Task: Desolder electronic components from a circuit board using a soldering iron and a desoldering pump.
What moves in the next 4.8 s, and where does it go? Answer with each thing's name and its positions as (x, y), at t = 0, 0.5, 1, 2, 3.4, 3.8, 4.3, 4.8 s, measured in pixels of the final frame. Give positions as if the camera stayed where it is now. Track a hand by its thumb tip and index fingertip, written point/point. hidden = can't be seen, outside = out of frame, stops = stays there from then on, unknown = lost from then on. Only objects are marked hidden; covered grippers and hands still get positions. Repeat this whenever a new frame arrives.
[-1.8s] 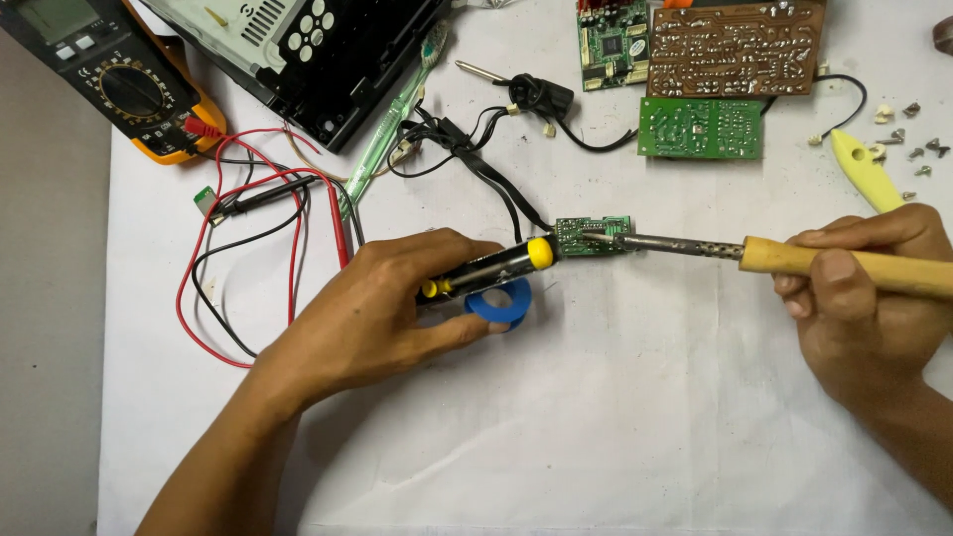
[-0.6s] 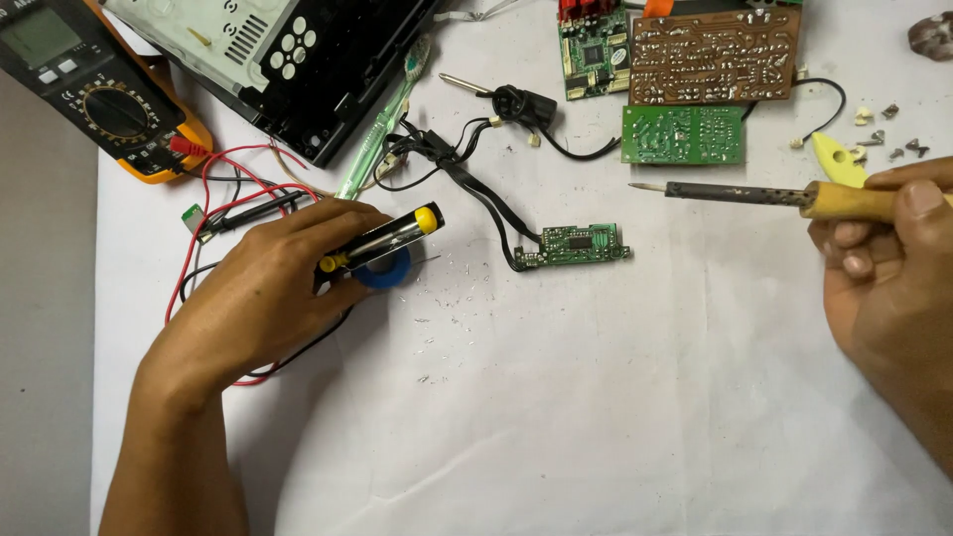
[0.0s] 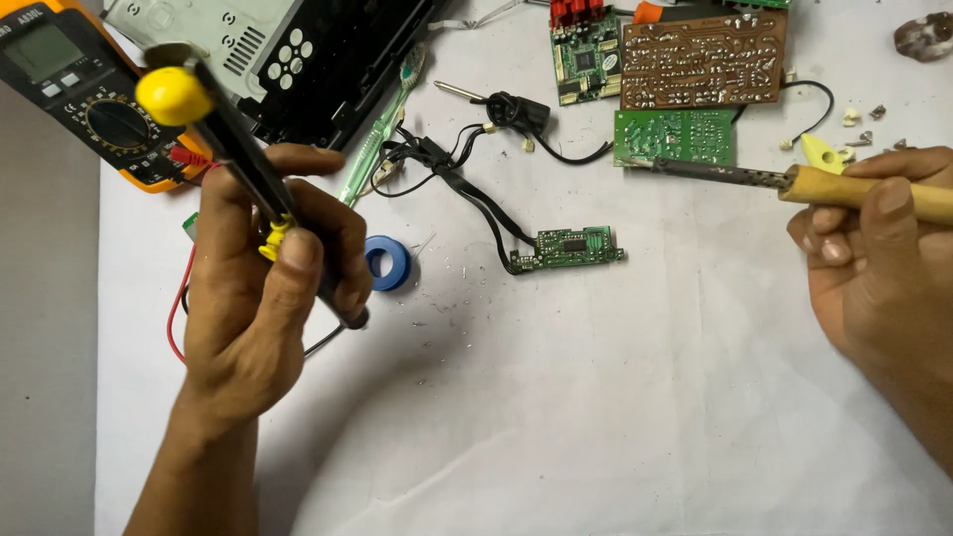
soldering iron with wooden handle: (807, 185) (803, 204) (801, 201) (796, 203) (794, 204) (790, 208) (799, 220) (772, 244)
black and yellow desoldering pump: (271, 208) (353, 232) (242, 277) (278, 258) (260, 264) (259, 235) (311, 229) (406, 233)
left hand: (303, 232)/(325, 172) (365, 229)/(363, 221) outside/(249, 305) (227, 314)/(323, 277) (155, 275)/(279, 297) (221, 241)/(290, 260) (294, 236)/(308, 208) (404, 240)/(390, 215)
right hand: (896, 180)/(867, 179) (893, 180)/(865, 196) (887, 178)/(868, 192) (881, 180)/(861, 196) (878, 181)/(860, 194) (873, 185)/(856, 198) (886, 190)/(863, 210) (826, 211)/(825, 227)

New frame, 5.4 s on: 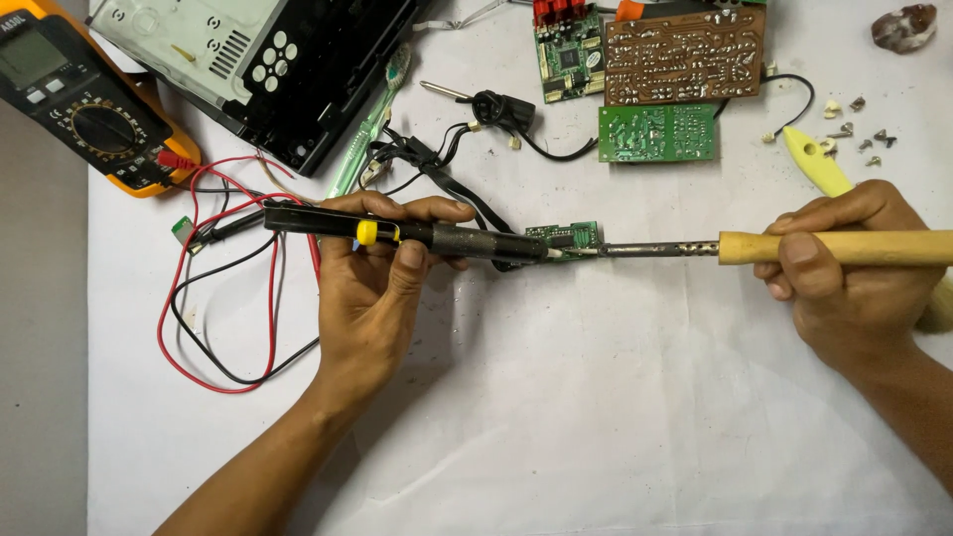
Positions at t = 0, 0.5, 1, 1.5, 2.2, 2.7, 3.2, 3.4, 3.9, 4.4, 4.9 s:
soldering iron with wooden handle: (749, 247) (747, 249) (746, 250) (745, 250) (746, 251) (775, 230) (772, 229) (768, 228) (773, 220) (766, 224) (754, 245)
black and yellow desoldering pump: (414, 235) (417, 238) (416, 239) (426, 243) (421, 248) (256, 209) (350, 247) (347, 255) (372, 272) (466, 287) (498, 276)
blue solder wire spool: (373, 264) (373, 264) (373, 264) (373, 264) (373, 264) (373, 264) (373, 264) (367, 271) (417, 296) (502, 308) (536, 296)
left hand: (414, 242)/(392, 218) (422, 247)/(400, 223) (423, 248)/(400, 227) (436, 256)/(413, 230) (440, 255)/(416, 229) (202, 204)/(205, 160) (398, 307)/(356, 238) (375, 297)/(367, 238) (417, 301)/(440, 249) (491, 321)/(495, 253) (521, 314)/(520, 247)
right hand: (789, 226)/(799, 231) (784, 228)/(790, 236) (785, 228)/(794, 235) (783, 229)/(790, 238) (779, 231)/(778, 245) (838, 203)/(834, 212) (836, 199)/(832, 207) (828, 198)/(829, 205) (842, 196)/(825, 206) (829, 197)/(809, 209) (800, 224)/(807, 227)

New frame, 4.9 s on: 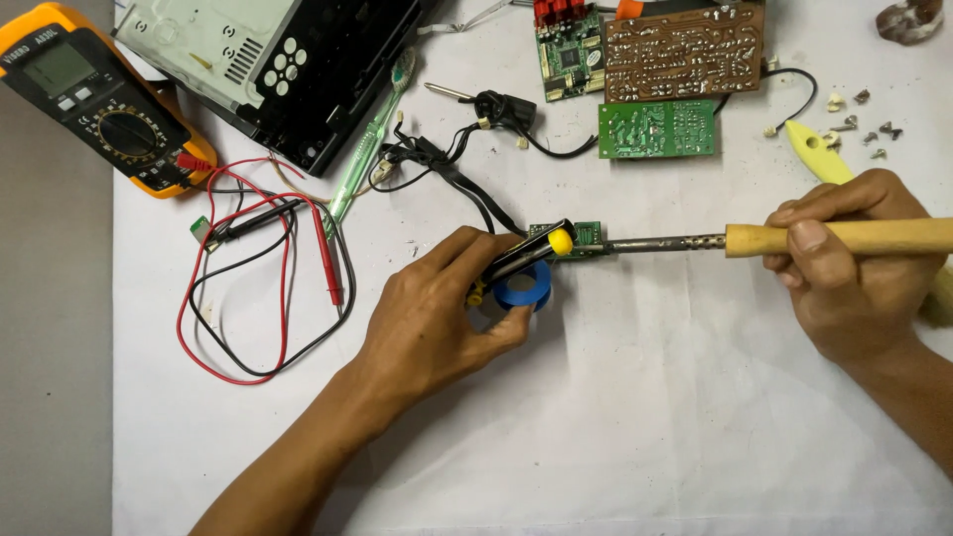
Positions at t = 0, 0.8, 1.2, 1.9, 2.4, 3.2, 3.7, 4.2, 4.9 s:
black and yellow desoldering pump: (497, 271) (499, 273) (500, 273) (502, 272) (501, 272) (502, 271) (503, 273) (450, 269) (452, 275)
blue solder wire spool: (523, 284) (525, 286) (526, 287) (525, 288) (526, 287) (527, 288) (528, 289) (488, 276) (482, 282)
left hand: (520, 308)/(519, 243) (520, 313)/(522, 246) (520, 313)/(524, 249) (523, 311)/(524, 249) (524, 311)/(526, 246) (527, 310)/(526, 247) (528, 312)/(524, 243) (486, 295)/(486, 240) (481, 303)/(486, 244)
right hand: (801, 219)/(808, 222) (790, 223)/(797, 224) (785, 226)/(787, 228) (785, 225)/(788, 225) (784, 227)/(785, 229) (786, 228)/(796, 234) (790, 224)/(795, 231) (813, 212)/(809, 217) (795, 218)/(800, 223)

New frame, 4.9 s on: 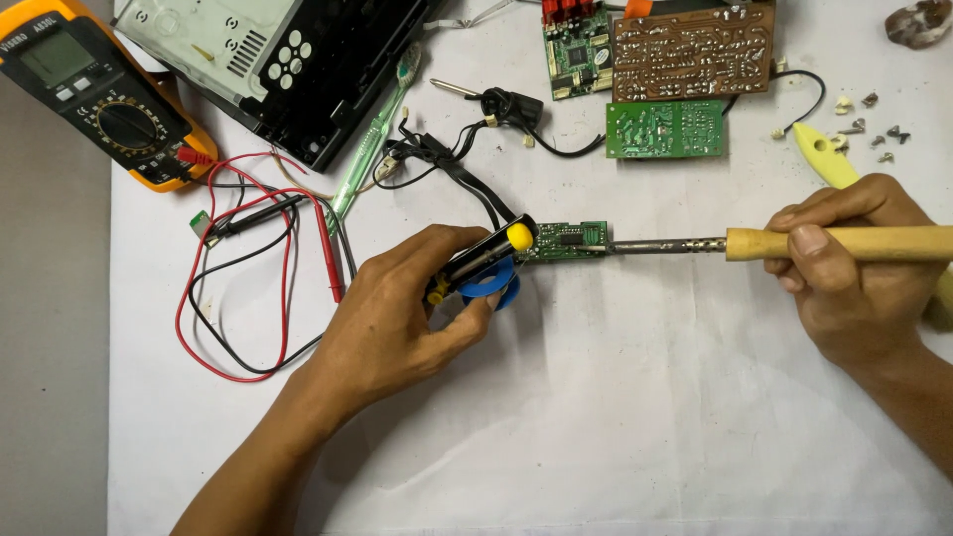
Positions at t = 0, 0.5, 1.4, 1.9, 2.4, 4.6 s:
soldering iron with wooden handle: (755, 244) (754, 244) (767, 228) (768, 225) (755, 238) outside
black and yellow desoldering pump: (457, 274) (460, 276) (463, 281) (458, 277) (463, 280) (473, 293)
blue solder wire spool: (488, 281) (490, 285) (494, 289) (491, 285) (494, 289) (493, 313)
left hand: (486, 302)/(492, 242) (486, 306)/(492, 245) (494, 307)/(497, 254) (490, 305)/(493, 252) (496, 308)/(499, 252) (496, 330)/(507, 273)
right hand: (801, 220)/(806, 226) (797, 220)/(805, 226) (823, 204)/(818, 210) (825, 200)/(818, 207) (801, 212)/(806, 219) outside

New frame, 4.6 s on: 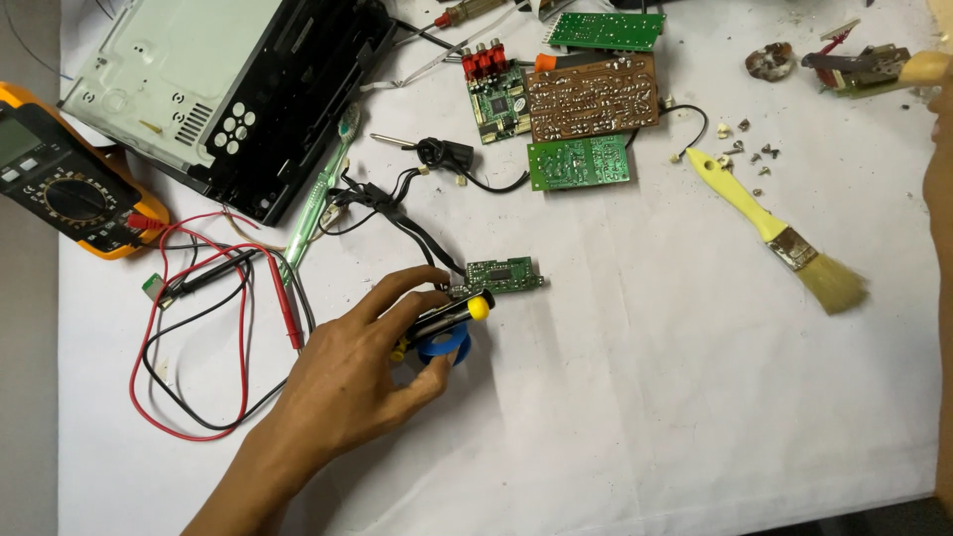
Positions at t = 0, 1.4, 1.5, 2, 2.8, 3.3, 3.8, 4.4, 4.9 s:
soldering iron with wooden handle: (916, 69) (838, 141) (828, 153) (755, 192) (690, 253) (680, 239) (681, 245) (672, 271) (671, 275)
black and yellow desoldering pump: (421, 328) (441, 353) (458, 374) (454, 372) (446, 324) (441, 318) (337, 297) (314, 295) (317, 272)
blue solder wire spool: (442, 344) (454, 369) (468, 380) (482, 398) stops
small narrow green circuit board with black cables: (500, 274) (494, 288) (494, 288) (494, 288) (499, 290) (494, 285) (480, 289) stops
left hand: (446, 361)/(451, 305) (458, 389)/(464, 323) (473, 400)/(480, 340) (499, 444)/(474, 342) (448, 330)/(452, 300) (457, 319)/(444, 301) (375, 313)/(353, 268) (332, 320)/(323, 275) (309, 281)/(296, 248)
right hand: (950, 78)/(937, 95) (845, 202)/(858, 180) (864, 180)/(853, 194) (818, 174)/(794, 183) (727, 226)/(735, 239) (716, 238)/(721, 225) (716, 222)/(715, 232) (695, 253)/(713, 255) (696, 259)/(710, 258)

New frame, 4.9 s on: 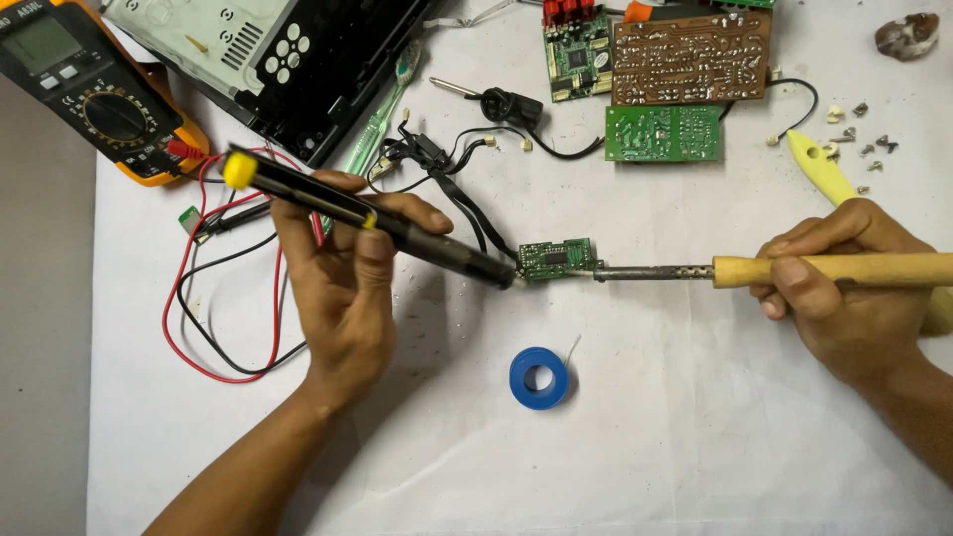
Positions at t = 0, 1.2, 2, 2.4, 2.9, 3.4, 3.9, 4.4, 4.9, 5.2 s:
soldering iron with wooden handle: (744, 271) (744, 261) (743, 261) (742, 259) (742, 257) stops
black and yellow desoldering pump: (375, 222) (269, 219) (260, 249) (287, 225) (267, 249) (297, 223) (276, 220) (275, 209) (254, 245) (252, 263)
left hand: (367, 231)/(355, 192) (271, 240)/(299, 203) (240, 262)/(291, 276) (299, 249)/(329, 228) (235, 258)/(290, 283) (340, 264)/(339, 208) (308, 240)/(340, 210) (251, 256)/(362, 229) (77, 283)/(291, 282) (44, 312)/(287, 304)
right hand: (779, 256)/(795, 257) (785, 241)/(793, 248) stops

